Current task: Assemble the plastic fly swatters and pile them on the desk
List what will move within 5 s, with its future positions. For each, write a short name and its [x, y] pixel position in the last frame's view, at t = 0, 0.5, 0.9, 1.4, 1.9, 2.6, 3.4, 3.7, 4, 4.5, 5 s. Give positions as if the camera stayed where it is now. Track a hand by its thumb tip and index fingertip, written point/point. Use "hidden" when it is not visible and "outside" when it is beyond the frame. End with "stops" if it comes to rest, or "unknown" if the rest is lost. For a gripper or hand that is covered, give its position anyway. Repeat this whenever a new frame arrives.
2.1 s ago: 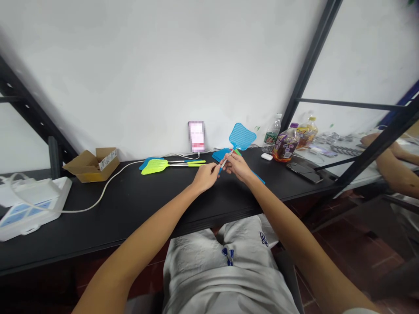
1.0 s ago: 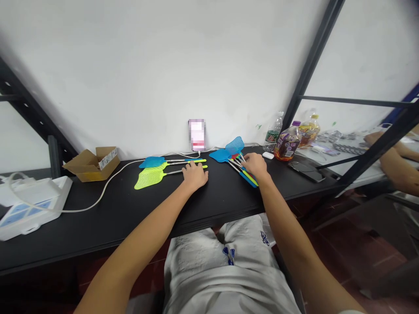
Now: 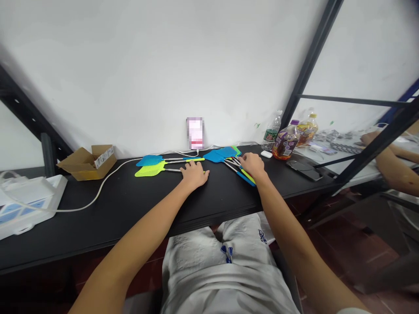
neon yellow fly swatter head: [150, 170] [150, 170] [147, 173] [144, 208] [179, 170] [204, 158] [221, 148] [223, 147] [228, 144] [235, 142] [240, 141]
metal fly swatter rod: [173, 170] [173, 170] [173, 173] [176, 190] [197, 180] [214, 180] [223, 171] [225, 170] [227, 168] [230, 166] [232, 166]
neon yellow handle grip: hidden hidden hidden hidden [225, 197] [231, 215] [227, 186] stops
left hand: [208, 170]/[199, 167] [208, 171]/[199, 167] [209, 170]/[200, 169] [216, 171]/[207, 171] [237, 199]/[226, 197] [246, 225]/[235, 214] [251, 209]/[235, 207] stops
right hand: [239, 158]/[243, 162] [235, 165]/[242, 161] [237, 164]/[243, 161] [230, 161]/[237, 158] [215, 162]/[218, 164] unknown

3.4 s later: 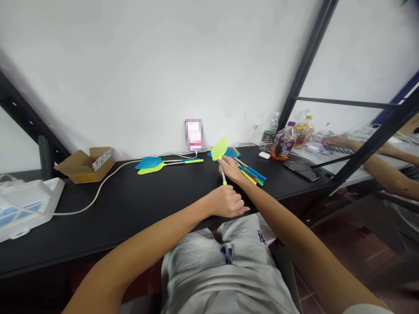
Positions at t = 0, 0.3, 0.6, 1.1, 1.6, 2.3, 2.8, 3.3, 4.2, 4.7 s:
neon yellow fly swatter head: [219, 149] [221, 148] [226, 146] [233, 143] [238, 142] [238, 143] [237, 141] [205, 158] [198, 167] [197, 166]
metal fly swatter rod: [222, 172] [223, 171] [226, 169] [229, 168] [230, 167] [230, 167] [239, 165] [235, 179] [229, 182] [229, 182]
neon yellow handle grip: [226, 187] [226, 186] [226, 185] [227, 184] [227, 183] [227, 184] [222, 188] [205, 179] [181, 164] [181, 164]
left hand: [249, 210]/[234, 207] [249, 209]/[234, 206] [249, 211]/[234, 208] [249, 212]/[233, 209] [248, 210]/[233, 208] [250, 212]/[233, 210] [231, 179]/[224, 190] [193, 154]/[193, 164] [186, 164]/[187, 164] [184, 163]/[186, 163]
right hand: [218, 161]/[221, 167] [220, 158]/[223, 164] [223, 155]/[226, 160] [228, 150]/[230, 155] [232, 148]/[233, 153] [233, 148]/[234, 153] [236, 142]/[234, 150] [218, 168]/[215, 172] [212, 178]/[218, 178] [213, 178]/[219, 178]

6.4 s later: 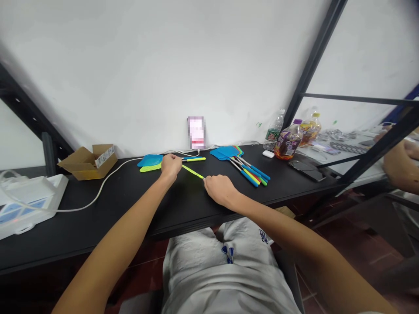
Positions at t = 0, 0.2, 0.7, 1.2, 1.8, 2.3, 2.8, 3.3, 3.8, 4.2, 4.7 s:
neon yellow fly swatter head: [192, 171] [192, 171] [199, 161] [203, 163] [207, 174] [200, 170] [201, 171] [203, 177] [192, 168] stops
metal fly swatter rod: [221, 190] [221, 190] [236, 196] [232, 215] [237, 200] [246, 181] [249, 179] [245, 183] [222, 180] [224, 179] [226, 178]
neon yellow handle grip: hidden hidden hidden [188, 169] [186, 177] [175, 177] [173, 179] [171, 181] [168, 184] stops
right hand: [205, 183]/[208, 188] [205, 181]/[210, 187] [213, 174]/[223, 183] [213, 183]/[222, 197] [225, 191]/[236, 205] [237, 168]/[245, 186] [253, 150]/[259, 169] [245, 156]/[255, 172] [219, 181]/[223, 184] [222, 179]/[221, 185] [223, 178]/[221, 183]

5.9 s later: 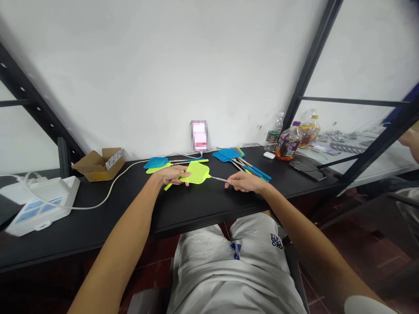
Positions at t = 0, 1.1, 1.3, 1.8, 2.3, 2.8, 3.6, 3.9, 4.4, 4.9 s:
neon yellow fly swatter head: [196, 173] [197, 174] [196, 174] [198, 172] [199, 168] [227, 119] [311, 126] [310, 134] [306, 139] [303, 137]
metal fly swatter rod: [227, 181] [227, 182] [226, 182] [228, 178] [229, 178] [248, 154] [248, 153] [252, 152] stops
neon yellow handle grip: [170, 185] [169, 186] [169, 186] [171, 186] [174, 184] [208, 179] [220, 168] [218, 161] [220, 163] [221, 165]
left hand: [195, 176]/[196, 177] [195, 179]/[192, 180] [195, 179]/[191, 181] [195, 176]/[188, 179] [199, 175]/[197, 173] [219, 178]/[220, 176] [216, 166]/[216, 167] [214, 164]/[212, 164] [215, 166]/[214, 166] [217, 167]/[215, 168]
right hand: [227, 182]/[227, 188] [226, 183]/[226, 189] [225, 183]/[225, 189] [225, 179]/[227, 183] [224, 178]/[226, 183] [244, 157]/[246, 159] [251, 150]/[249, 150] [258, 145]/[256, 149] stops

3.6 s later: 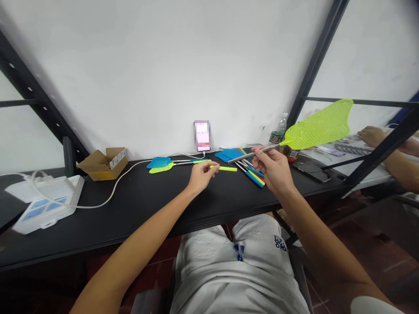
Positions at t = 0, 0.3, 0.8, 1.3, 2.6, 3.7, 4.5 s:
neon yellow fly swatter head: [319, 126] [319, 134] [313, 140] [309, 137] [246, 116] [242, 123] [207, 123]
metal fly swatter rod: [253, 154] [257, 152] [257, 152] [258, 153] [236, 159] [233, 161] [220, 153]
neon yellow handle grip: [224, 168] [222, 161] [224, 163] [225, 165] [230, 183] [229, 183] [229, 179]
left hand: [220, 167]/[219, 167] [218, 164]/[215, 165] [219, 166]/[218, 166] [221, 167]/[219, 168] [234, 190]/[233, 188] [234, 189]/[234, 186] [233, 184]/[231, 183]
right hand: [256, 150]/[254, 150] [264, 145]/[261, 149] [263, 146]/[263, 150] [263, 146]/[263, 151] [236, 165]/[235, 159] [237, 171]/[230, 152] [227, 176]/[227, 180]

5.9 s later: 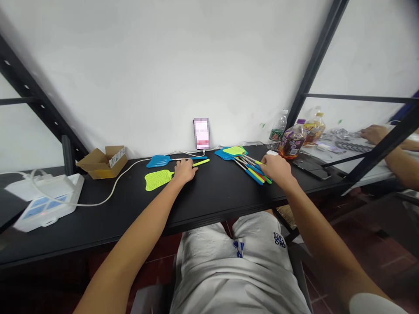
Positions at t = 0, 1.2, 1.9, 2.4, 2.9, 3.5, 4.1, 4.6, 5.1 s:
neon yellow fly swatter: [172, 174] [217, 157] [241, 160] [253, 155] [229, 164] [224, 166] stops
left hand: [197, 168]/[192, 165] [221, 175]/[224, 179] [228, 181]/[237, 175] [215, 170]/[225, 163] [223, 172]/[225, 168] [220, 170]/[221, 172] stops
right hand: [262, 164]/[263, 165] [234, 172]/[237, 180] [243, 152]/[234, 158] [255, 149]/[251, 153] [226, 165]/[224, 164] [252, 157]/[252, 157] [255, 165]/[253, 159] [256, 162]/[257, 159] [256, 150]/[254, 156]

